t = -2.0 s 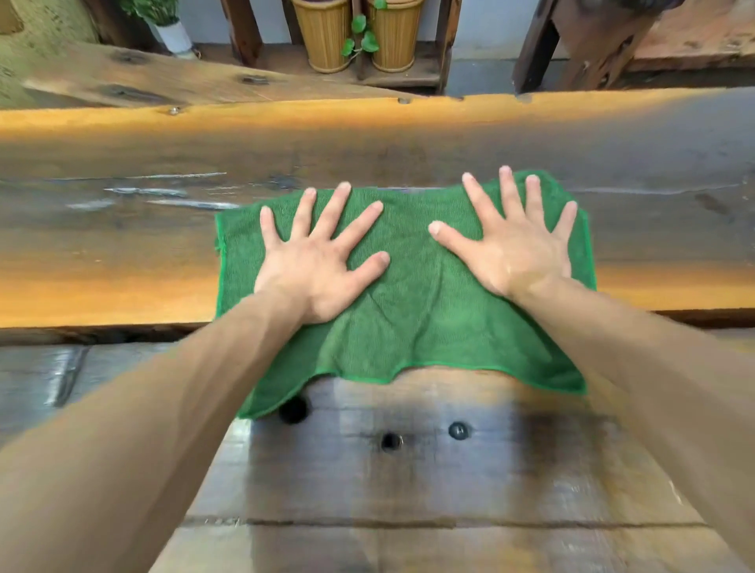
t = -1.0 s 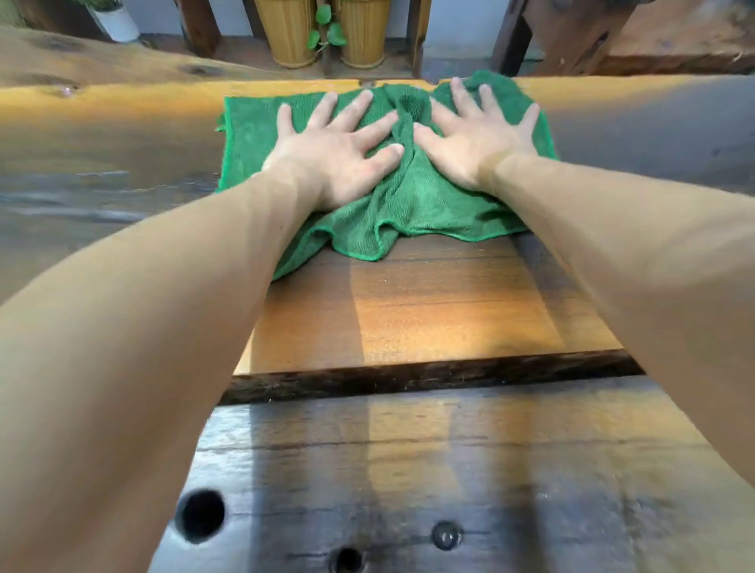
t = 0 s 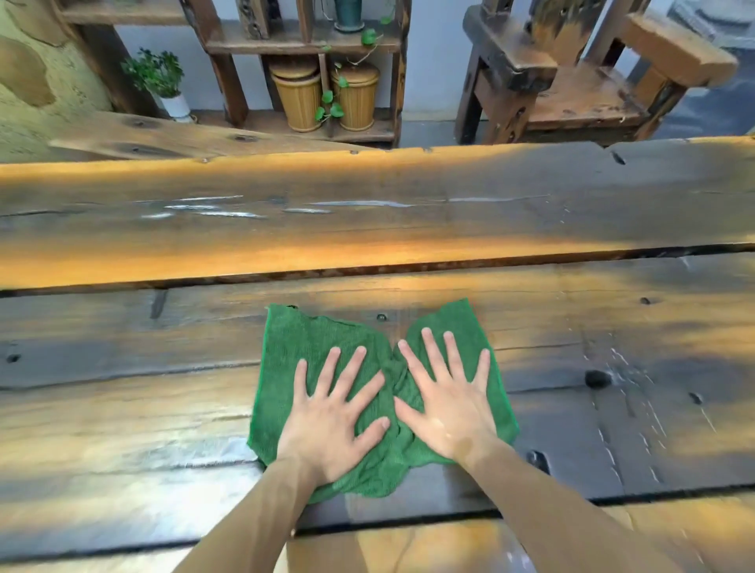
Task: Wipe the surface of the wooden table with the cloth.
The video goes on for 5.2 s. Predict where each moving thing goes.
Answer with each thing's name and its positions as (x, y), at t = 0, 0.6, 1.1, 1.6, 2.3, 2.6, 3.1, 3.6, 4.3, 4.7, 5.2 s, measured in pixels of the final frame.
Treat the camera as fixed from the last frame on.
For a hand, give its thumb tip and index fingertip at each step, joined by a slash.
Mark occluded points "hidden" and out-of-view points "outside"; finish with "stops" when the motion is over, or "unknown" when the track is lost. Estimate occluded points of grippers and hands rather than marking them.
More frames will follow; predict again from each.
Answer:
green cloth: (382, 399) outside outside outside outside outside outside (473, 424) (438, 258) (428, 188) (430, 187)
left hand: (384, 420)/(373, 385) outside outside outside outside outside (460, 531)/(445, 465) (444, 389)/(438, 346) (420, 231)/(412, 205) (416, 166)/(409, 147) (423, 172)/(416, 155)
right hand: (395, 395)/(404, 338) outside/(420, 539) outside outside outside outside (524, 513)/(536, 455) (502, 374)/(518, 334) (460, 214)/(474, 186) (446, 162)/(458, 141) (449, 168)/(452, 151)

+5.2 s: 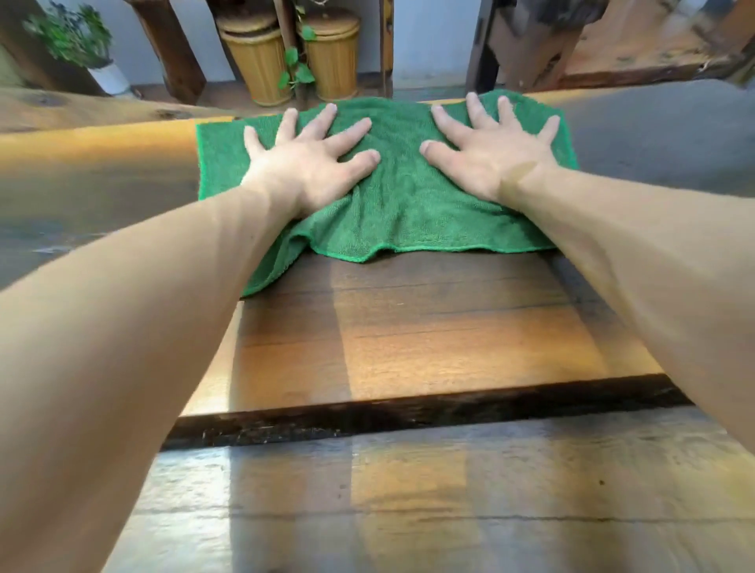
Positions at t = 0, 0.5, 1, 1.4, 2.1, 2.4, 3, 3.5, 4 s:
green cloth: (392, 182) (430, 348) outside hidden hidden hidden hidden hidden outside
left hand: (372, 154)/(363, 118) (402, 378)/(380, 284) outside unknown
right hand: (427, 143)/(435, 108) (484, 344)/(496, 262) outside unknown

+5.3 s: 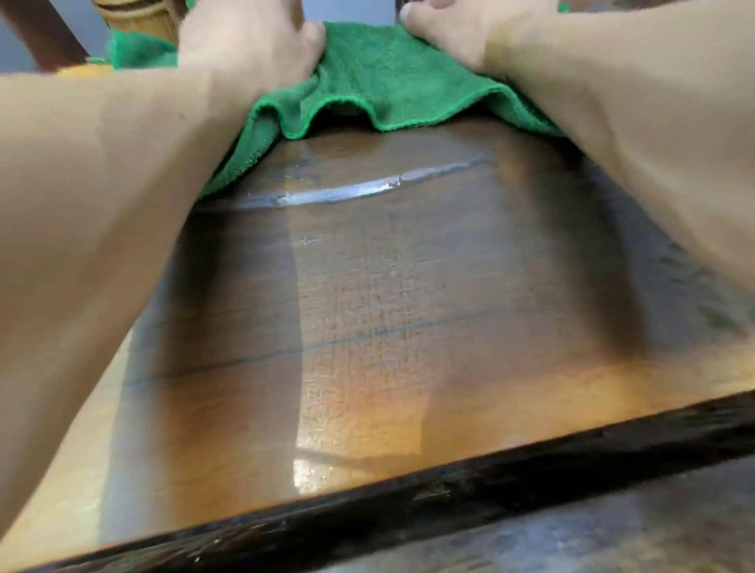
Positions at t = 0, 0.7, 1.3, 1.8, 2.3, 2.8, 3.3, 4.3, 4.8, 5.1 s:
green cloth: (354, 76) (430, 261) hidden hidden hidden hidden hidden (667, 361) (622, 250) (599, 195)
left hand: (334, 55)/(319, 54) (473, 262)/(445, 154) unknown
right hand: (395, 17)/(414, 49) (480, 220)/(466, 139) unknown

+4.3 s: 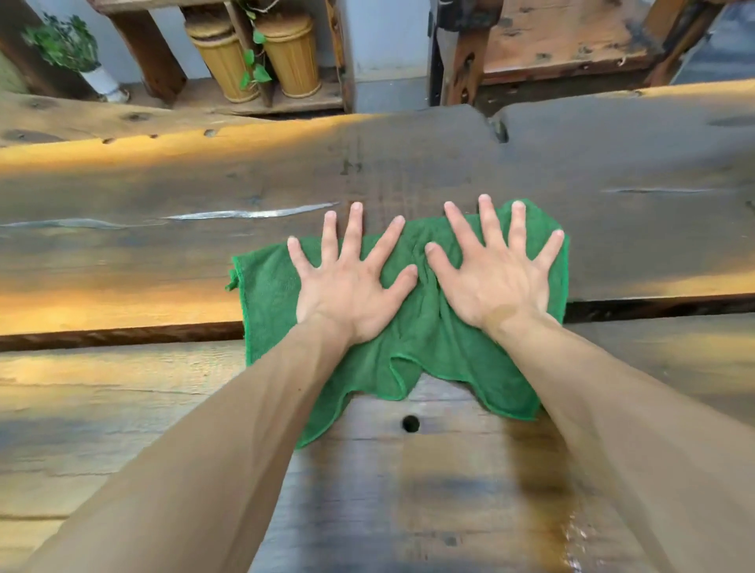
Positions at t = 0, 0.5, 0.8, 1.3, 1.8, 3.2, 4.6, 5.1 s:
green cloth: (403, 310) (412, 256) (417, 225) (423, 184) (465, 447) hidden outside (587, 340)

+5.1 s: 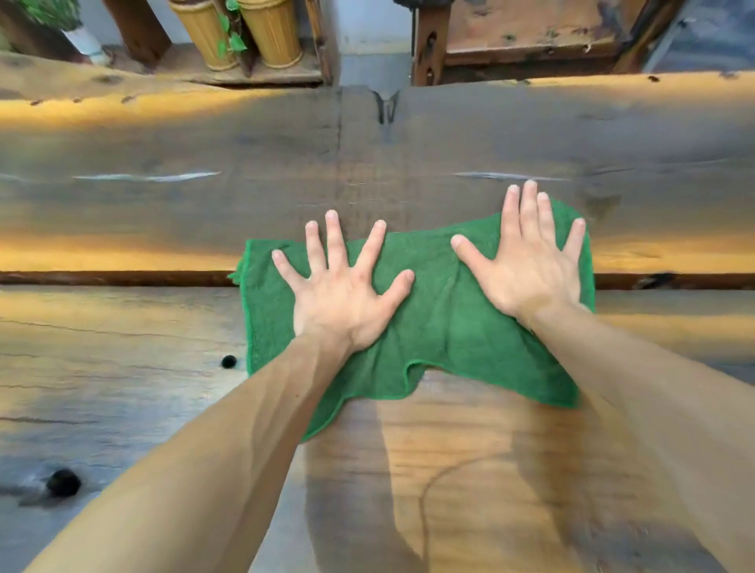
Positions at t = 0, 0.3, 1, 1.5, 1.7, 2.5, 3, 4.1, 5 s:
green cloth: (419, 310) (426, 200) (434, 206) (441, 211) (447, 298) outside outside outside (550, 369)
left hand: (407, 267)/(379, 217) (412, 161)/(388, 125) unknown
right hand: (458, 230)/(516, 181) (454, 143)/(506, 106) unknown

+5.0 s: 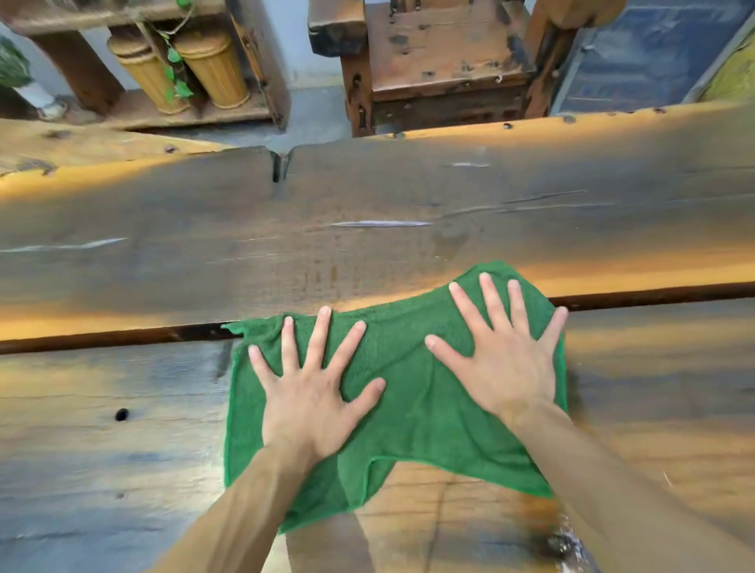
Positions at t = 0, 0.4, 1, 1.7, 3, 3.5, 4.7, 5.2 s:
green cloth: (396, 392) (399, 239) (401, 167) (430, 266) outside outside (579, 335) (525, 171)
left hand: (380, 372)/(359, 318) (383, 218)/(368, 181) (387, 145)/(370, 134) (436, 270)/(435, 231) outside outside (576, 310)/(548, 263) (532, 149)/(516, 124)
right hand: (433, 327)/(458, 275) (421, 193)/(444, 162) (427, 142)/(442, 121) (454, 258)/(457, 224) outside outside (612, 284)/(634, 232) (557, 140)/(573, 107)

